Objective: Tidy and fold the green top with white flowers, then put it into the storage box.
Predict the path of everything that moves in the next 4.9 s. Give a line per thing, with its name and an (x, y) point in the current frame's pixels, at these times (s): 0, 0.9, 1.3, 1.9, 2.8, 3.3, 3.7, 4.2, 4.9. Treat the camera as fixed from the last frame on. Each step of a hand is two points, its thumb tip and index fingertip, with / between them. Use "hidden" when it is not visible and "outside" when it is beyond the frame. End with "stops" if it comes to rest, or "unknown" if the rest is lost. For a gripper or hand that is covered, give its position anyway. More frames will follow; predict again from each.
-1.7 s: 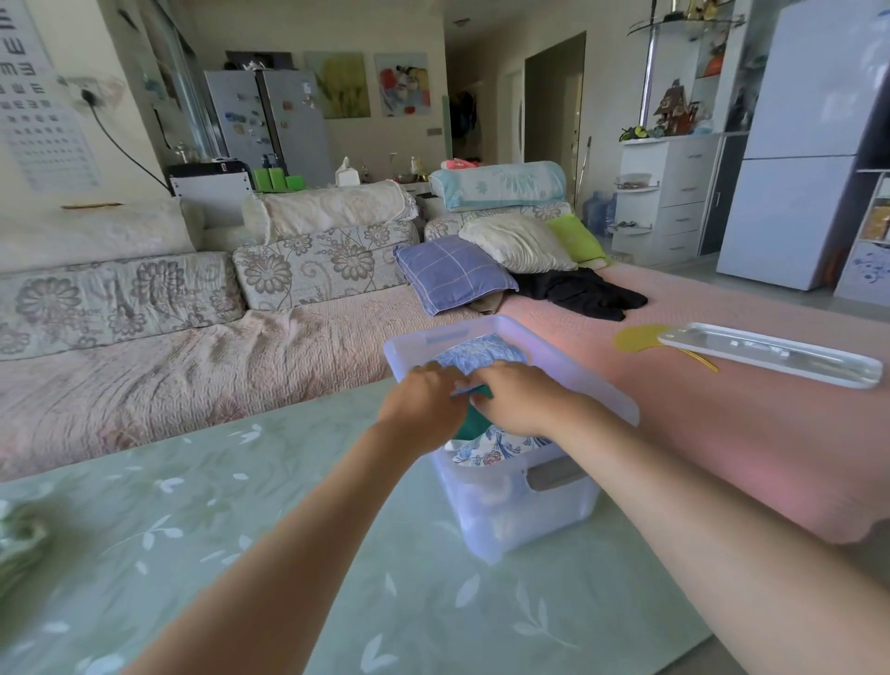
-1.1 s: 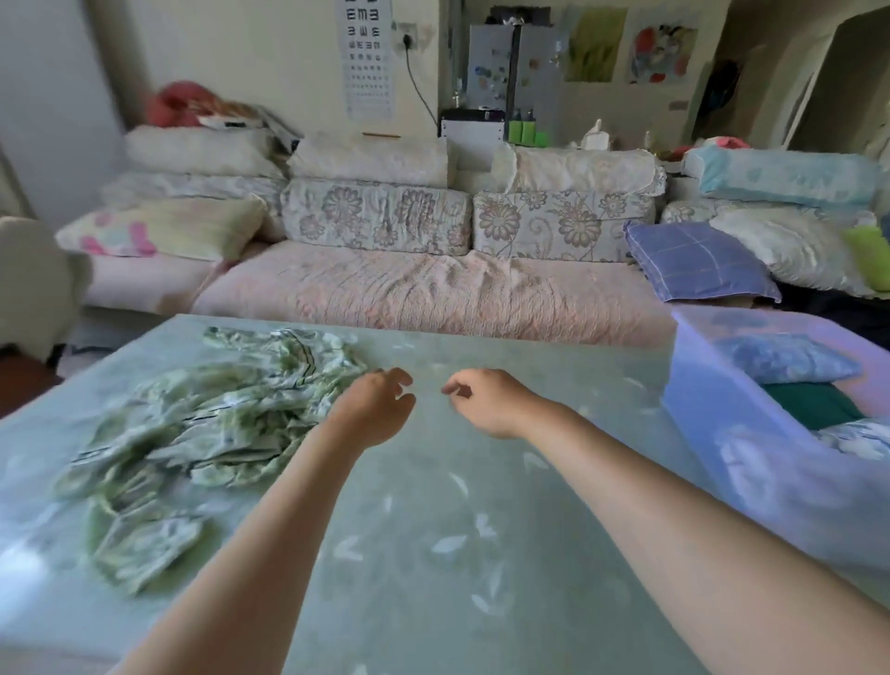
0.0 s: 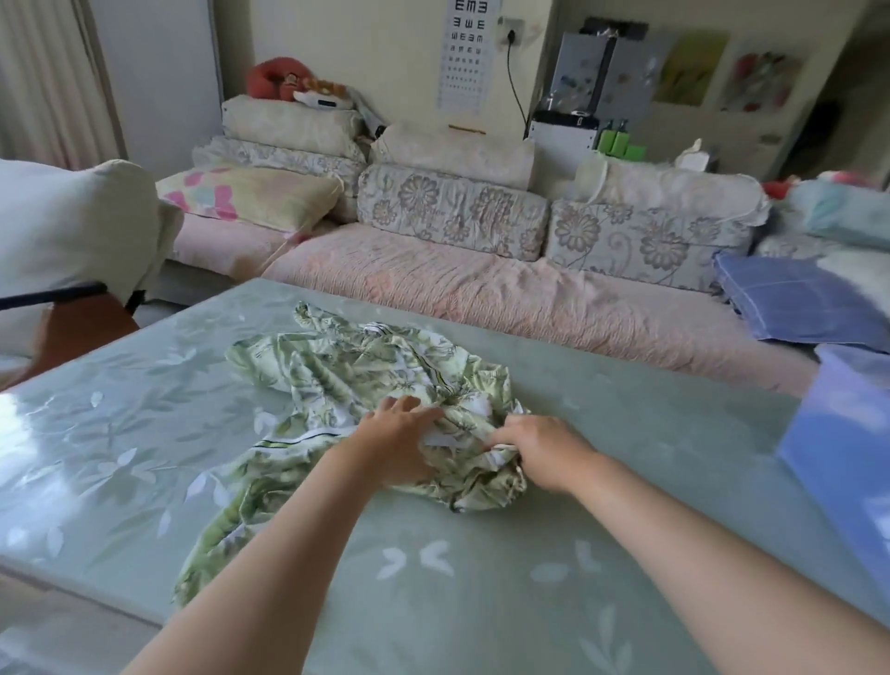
green and white floral hooded top: (369, 404) (482, 453) (483, 458) (509, 472) (502, 504) (518, 486) (524, 513) (506, 489) (571, 507)
left hand: (432, 469)/(446, 404) (371, 458)/(362, 462) (453, 508)/(475, 436) (403, 480)/(406, 476) (457, 501)/(445, 508) (445, 412)/(463, 399) (464, 463)/(503, 463) (451, 509)/(466, 499) (426, 533)/(446, 477)
right hand: (533, 439)/(480, 435) (560, 478)/(538, 466) (579, 512)/(605, 489) (600, 531)/(614, 517) (608, 492)/(583, 478) (664, 441)/(642, 422) (547, 561)/(527, 469) (659, 492)/(648, 472) (671, 483)/(653, 472)

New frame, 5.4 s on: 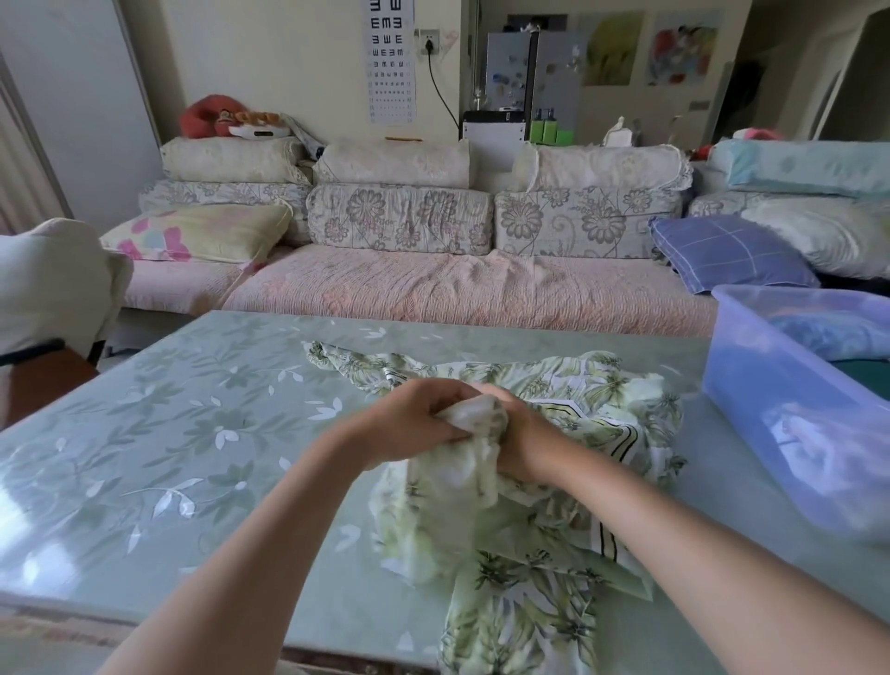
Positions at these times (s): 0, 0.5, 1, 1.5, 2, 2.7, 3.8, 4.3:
green and white floral hooded top: (515, 480) (525, 478) (544, 474) (551, 455) (542, 474) (530, 515) (522, 440) (545, 451)
left hand: (469, 432)/(485, 411) (459, 438)/(491, 428) (493, 458)/(526, 382) (513, 453)/(540, 395) (485, 469)/(512, 462) (491, 397)/(495, 393) (488, 466)/(499, 445) (509, 444)/(538, 433)
right hand: (464, 462)/(460, 399) (524, 395)/(521, 333) (603, 440)/(567, 414) (548, 483)/(540, 420) (606, 477)/(543, 448) (609, 374)/(574, 373) (511, 474)/(541, 404) (607, 396)/(599, 392)

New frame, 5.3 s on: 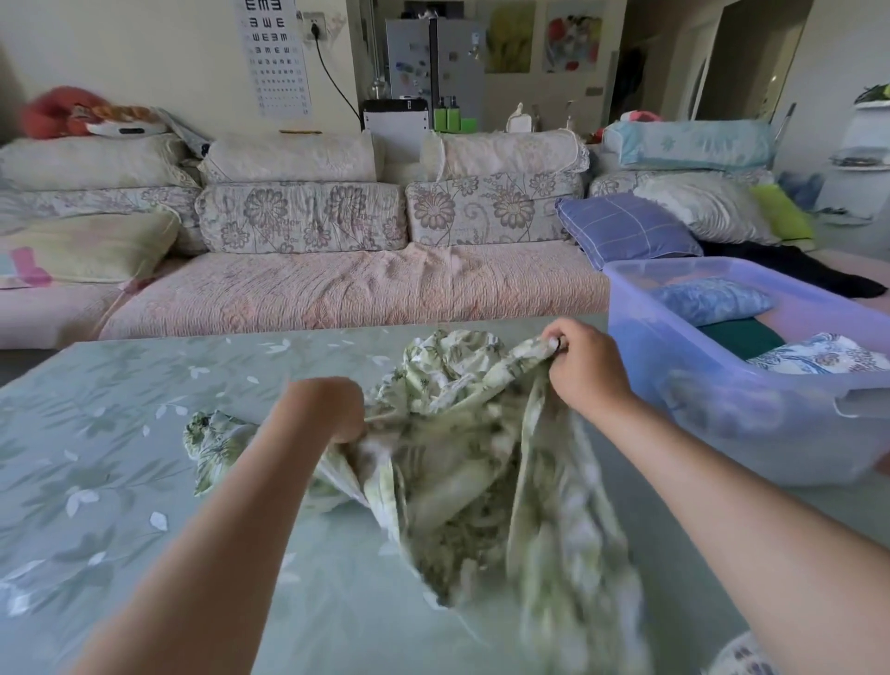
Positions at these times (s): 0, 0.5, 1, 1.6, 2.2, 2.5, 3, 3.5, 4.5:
green and white floral hooded top: (459, 459) (443, 444) (442, 430) (432, 434) (418, 433) (408, 430) (399, 482) (411, 545) (446, 465)
left hand: (337, 412)/(330, 426) (403, 431)/(423, 446) (404, 429)/(424, 425) (401, 406)/(406, 379) (416, 400)/(401, 377) (346, 373)/(381, 361) (285, 405)/(346, 384) (401, 517)/(408, 544) (385, 376)/(387, 374)
right hand: (569, 357)/(545, 334) (481, 500)/(438, 438) (473, 408)/(467, 418) (442, 469)/(457, 425) (446, 365)/(423, 346) (434, 411)/(443, 337) (474, 391)/(441, 377) (413, 496)/(436, 557) (474, 376)/(484, 374)

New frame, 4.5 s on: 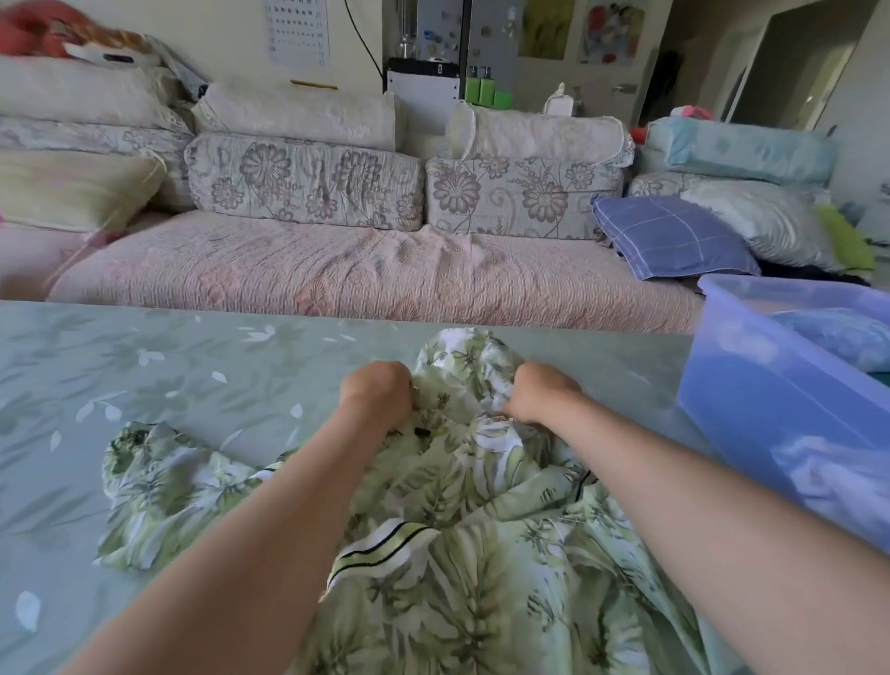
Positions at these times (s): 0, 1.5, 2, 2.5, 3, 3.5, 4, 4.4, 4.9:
green and white floral hooded top: (466, 522) (396, 464) (357, 468) (369, 480) (376, 513) (380, 510) (398, 489) (382, 494) (328, 553)
left hand: (395, 392)/(397, 388) (272, 387)/(257, 379) (166, 332)/(127, 334) (203, 423)/(199, 392) (223, 496)/(228, 471) (221, 491)/(232, 522) (345, 641)/(307, 533) (174, 488)/(202, 485) outside
right hand: (511, 404)/(525, 403) (338, 389)/(343, 361) (360, 357)/(350, 360) (300, 438)/(326, 380) (287, 528)/(279, 513) (354, 581)/(342, 604) (368, 540)/(348, 541) (429, 564)/(377, 512) (420, 624)/(400, 617)

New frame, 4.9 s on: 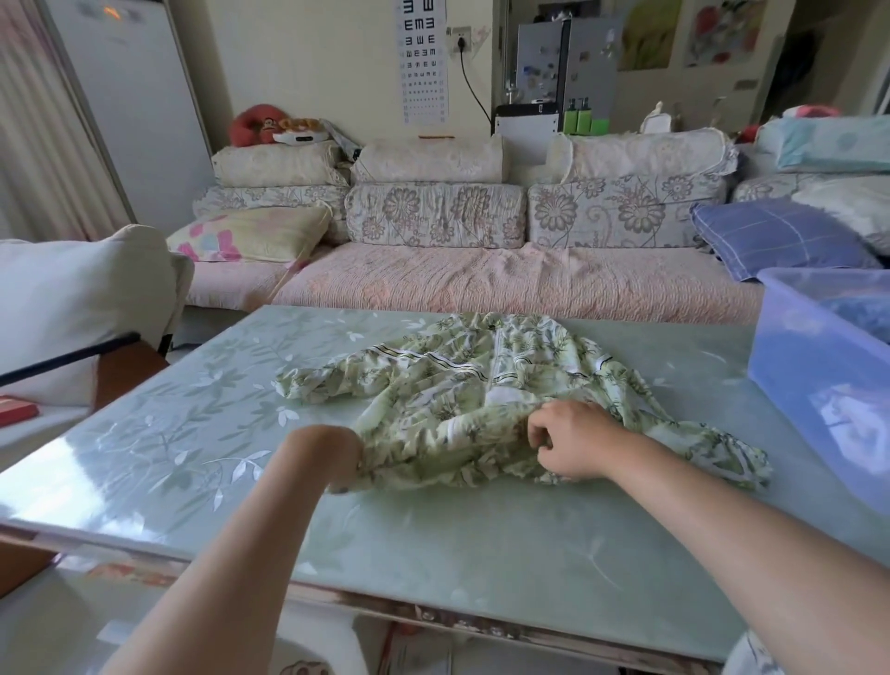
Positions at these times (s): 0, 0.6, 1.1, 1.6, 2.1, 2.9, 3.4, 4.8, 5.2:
green and white floral hooded top: (494, 411) (497, 405) (492, 416) (506, 420) (513, 417) (526, 418) (541, 467) (550, 459) (537, 461)
left hand: (332, 481)/(342, 464) (466, 473)/(494, 445) (517, 464)/(529, 444) (584, 486)/(567, 506) (670, 496)/(671, 490) (533, 515)/(556, 484) (618, 568)/(625, 574) (609, 404)/(590, 374) (546, 381)/(537, 359)
right hand: (542, 447)/(531, 447) (563, 464)/(572, 430) (598, 458)/(588, 474) (645, 416)/(629, 412) (731, 417)/(718, 409) (649, 493)/(590, 479) (625, 507)/(626, 541) (694, 418)/(689, 391) (642, 405)/(651, 386)

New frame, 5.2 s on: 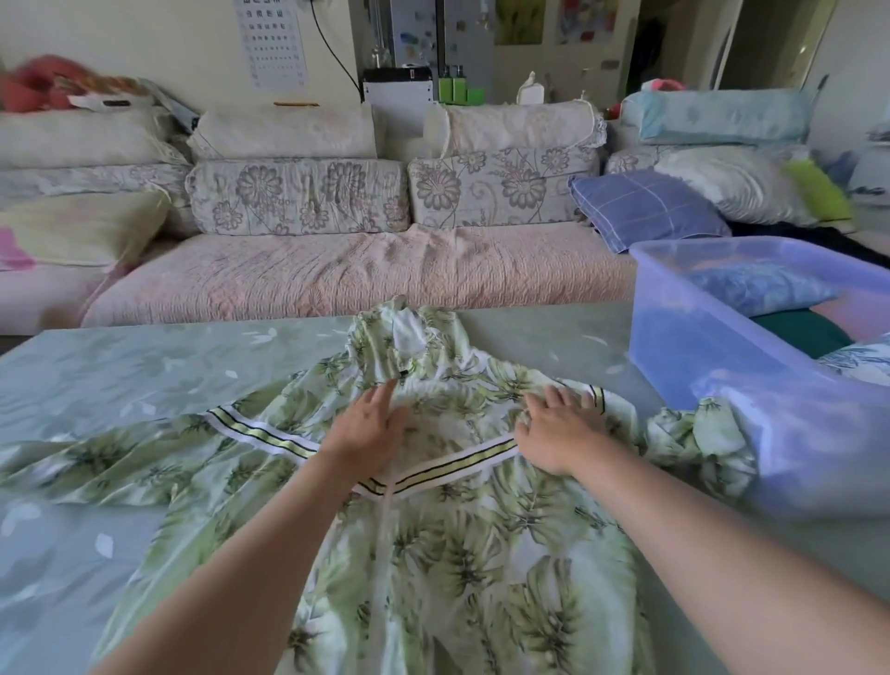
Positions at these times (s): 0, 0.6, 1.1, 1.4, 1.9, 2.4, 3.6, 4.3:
green and white floral hooded top: (403, 508) (390, 490) (402, 470) (410, 462) (387, 451) (393, 465) (378, 520) (370, 512)
left hand: (406, 404)/(397, 375) (317, 388)/(289, 383) (377, 378)/(356, 352) (372, 372)/(357, 355) (323, 335)/(312, 306) (330, 379)/(343, 365) (316, 470)/(331, 469) (340, 355)/(348, 377)
right hand: (520, 418)/(531, 389) (406, 401)/(428, 391) (438, 328)/(431, 340) (448, 335)/(452, 326) (393, 361)/(394, 365) (378, 339)/(391, 342) (405, 446)/(395, 383) (427, 364)/(415, 381)

